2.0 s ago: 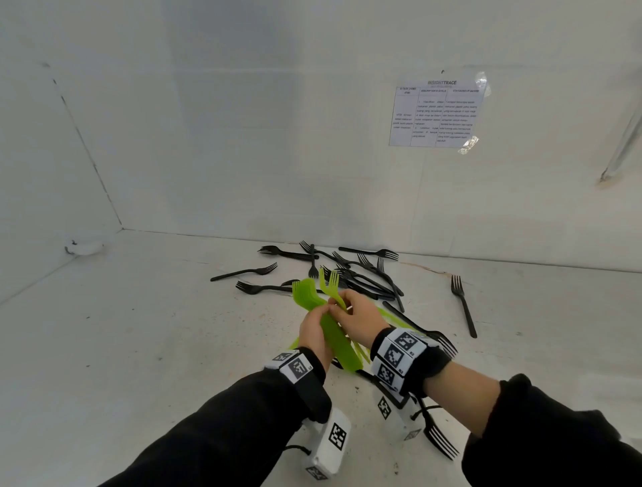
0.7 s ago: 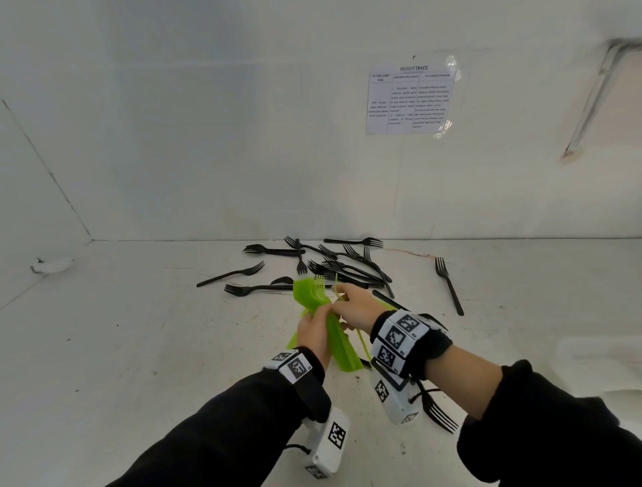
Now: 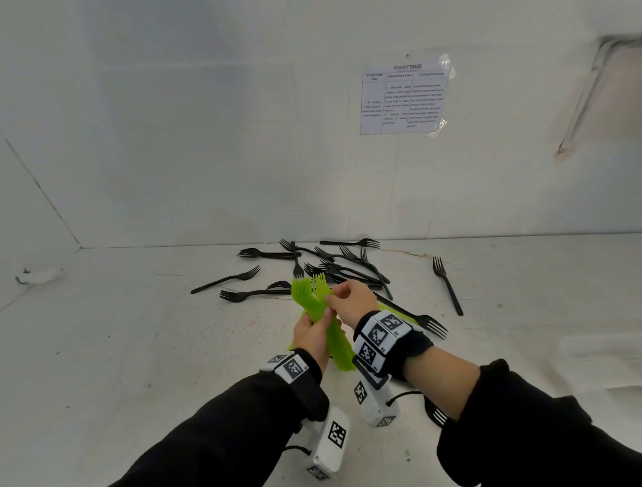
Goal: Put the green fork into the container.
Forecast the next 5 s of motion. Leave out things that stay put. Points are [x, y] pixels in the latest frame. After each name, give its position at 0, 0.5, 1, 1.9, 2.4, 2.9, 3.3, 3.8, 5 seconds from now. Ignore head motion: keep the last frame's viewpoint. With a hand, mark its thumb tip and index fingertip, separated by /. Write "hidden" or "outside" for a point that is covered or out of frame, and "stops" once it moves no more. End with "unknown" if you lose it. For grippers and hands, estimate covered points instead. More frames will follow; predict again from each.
stack of green plastic forks: [325, 323] [329, 327] [324, 324] [330, 329] [345, 339] [408, 322] [491, 318] [615, 308] [641, 380]
green plastic fork: [397, 313] [397, 313] [371, 303] [342, 324] hidden hidden hidden hidden hidden
left hand: [329, 311]/[334, 306] [331, 313]/[334, 305] [324, 309]/[328, 309] [331, 311]/[333, 308] [349, 329]/[350, 320] [399, 310]/[416, 304] [484, 310]/[528, 318] [604, 326]/[588, 304] outside/[552, 330]
right hand: [325, 294]/[330, 293] [328, 297]/[327, 294] [360, 287]/[352, 286] [334, 312]/[334, 304] [352, 324]/[346, 316] [397, 328]/[414, 307] [490, 318]/[495, 300] [607, 336]/outside outside

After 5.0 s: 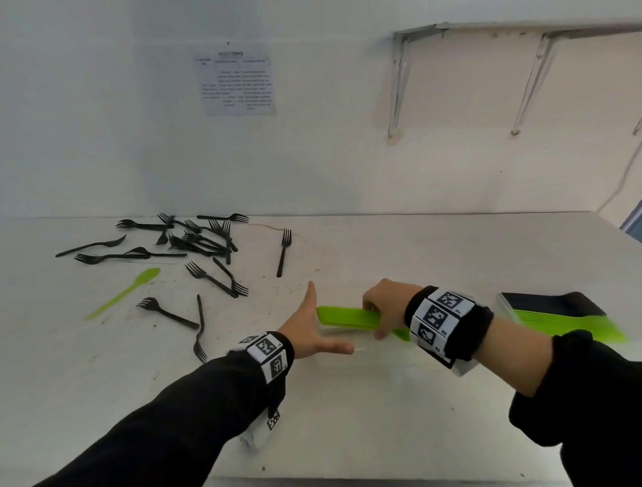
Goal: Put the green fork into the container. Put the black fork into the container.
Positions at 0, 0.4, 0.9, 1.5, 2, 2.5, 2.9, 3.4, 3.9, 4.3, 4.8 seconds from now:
stack of green plastic forks: [361, 319] [361, 332] [360, 333] [367, 333] [358, 335] [357, 336] [353, 335] [351, 335] [366, 334] stops
right hand: [374, 335]/[368, 309] [382, 340]/[371, 318] [371, 329]/[358, 309] [379, 310]/[375, 308] [379, 329]/[384, 337] [380, 330]/[363, 333] [378, 328]/[376, 339] [375, 335]/[369, 339] [404, 337]/[366, 311] [396, 329]/[361, 306] [364, 328]/[355, 303]

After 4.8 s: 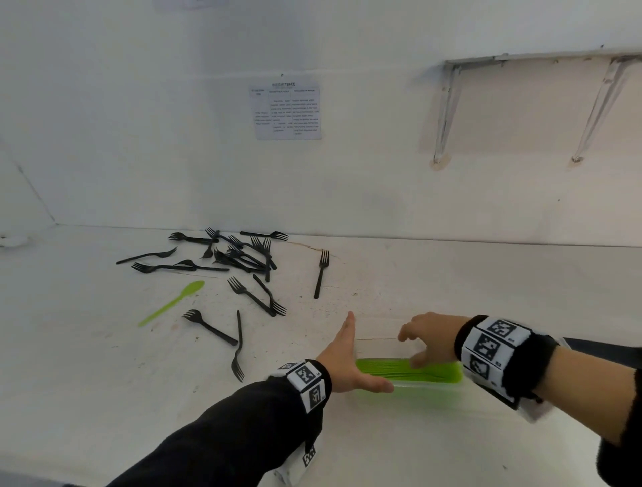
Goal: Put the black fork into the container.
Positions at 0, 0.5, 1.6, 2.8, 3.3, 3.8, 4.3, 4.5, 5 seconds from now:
stack of black plastic forks: hidden hidden [231, 284] [229, 265] [226, 270] [210, 269] [173, 257] [158, 261] [153, 264]
bunch of black plastic forks: hidden hidden [295, 257] [313, 257] [280, 241] [264, 236] [189, 243] [175, 244] [170, 244]
left hand: [393, 385]/[349, 310] [246, 302]/[248, 298] [234, 285]/[235, 292] [237, 267]/[238, 274] [225, 271]/[232, 270] [214, 264]/[216, 267] [170, 257]/[172, 262] [153, 261]/[155, 263] [154, 261]/[153, 257]
right hand: [404, 363]/[395, 334] [302, 293]/[297, 294] [285, 261]/[284, 268] [309, 260]/[320, 260] [281, 245]/[284, 241] [262, 244]/[265, 245] [179, 239]/[179, 240] [162, 239]/[166, 242] [153, 250]/[157, 246]

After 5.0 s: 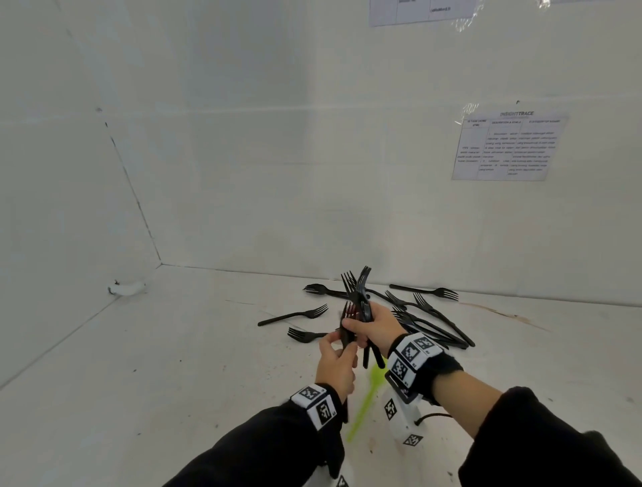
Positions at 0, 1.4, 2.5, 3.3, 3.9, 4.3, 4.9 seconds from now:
stack of black plastic forks: [347, 343] [301, 295] [293, 284] [344, 308] [370, 324] stops
bunch of black plastic forks: [366, 316] [337, 302] [352, 301] [394, 310] [391, 306] [388, 304] [383, 315]
left hand: [352, 341]/[341, 332] [298, 303]/[300, 304] [295, 287]/[289, 296] [343, 314]/[354, 324] [369, 314]/[380, 319] [374, 308]/[380, 314] [367, 317]/[379, 320]
right hand: [342, 323]/[349, 318] [332, 318]/[341, 315] [354, 312]/[353, 313] [398, 322]/[403, 317] [376, 307]/[385, 311] [376, 311]/[375, 312] [375, 312]/[373, 315]

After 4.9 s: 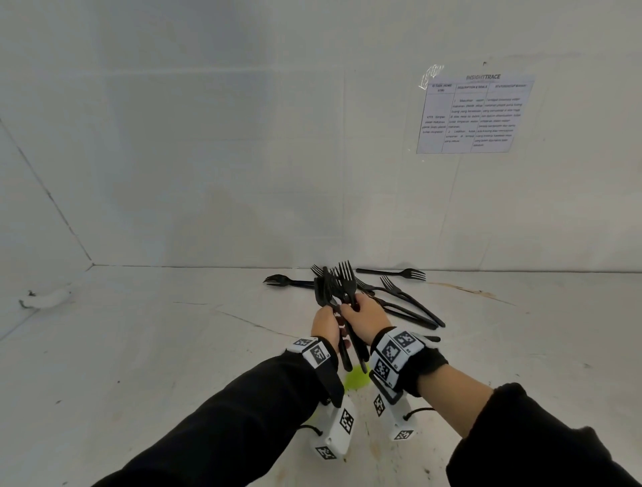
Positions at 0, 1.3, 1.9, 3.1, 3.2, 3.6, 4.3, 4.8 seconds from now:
stack of black plastic forks: [333, 317] [335, 334] [339, 359] [388, 395] [386, 392] [365, 375] [340, 346] [343, 339]
bunch of black plastic forks: [350, 305] [353, 320] [370, 348] [407, 386] [404, 382] hidden hidden hidden
bunch of black plastic forks: hidden hidden hidden hidden hidden hidden [379, 334] [390, 300]
left hand: [334, 309]/[346, 311] [329, 317]/[353, 321] [337, 343]/[353, 348] [390, 389]/[394, 377] [387, 386]/[391, 373] [362, 368]/[371, 355] [344, 337]/[345, 334] [349, 331]/[349, 326]
right hand: [341, 303]/[340, 307] [338, 319]/[342, 314] [358, 346]/[353, 338] [401, 386]/[385, 388] [401, 383]/[386, 376] [373, 362]/[366, 352] [383, 339]/[382, 332] [392, 308]/[395, 297]

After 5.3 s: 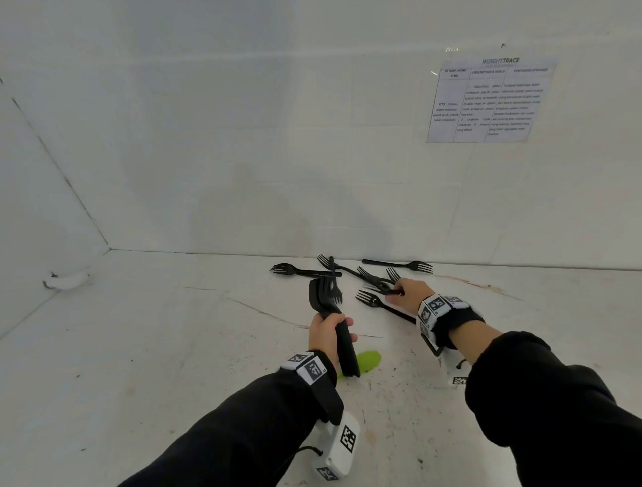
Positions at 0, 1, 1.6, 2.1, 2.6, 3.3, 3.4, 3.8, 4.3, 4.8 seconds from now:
stack of black plastic forks: [336, 325] [331, 326] [331, 317] [333, 329] [349, 335] [366, 347] [369, 352] [352, 348] [355, 349] [363, 350]
bunch of black plastic forks: [391, 288] [413, 277] [373, 312] [362, 315] [368, 321] [393, 303] [388, 298] [381, 310] [370, 314] [378, 326]
left hand: [341, 318]/[342, 314] [337, 318]/[338, 315] [335, 301]/[336, 305] [332, 321]/[340, 322] [350, 319]/[365, 320] [371, 334]/[378, 340] [373, 338]/[381, 344] [346, 330]/[358, 333] [352, 337]/[374, 343] [355, 327]/[382, 327]
right hand: [387, 295]/[396, 291] [408, 286]/[417, 280] [359, 322]/[368, 325] [348, 322]/[354, 325] [352, 327]/[359, 323] [374, 301]/[383, 310] [366, 300]/[376, 308] [360, 310]/[372, 317] [350, 321]/[359, 321] [361, 336]/[367, 335]

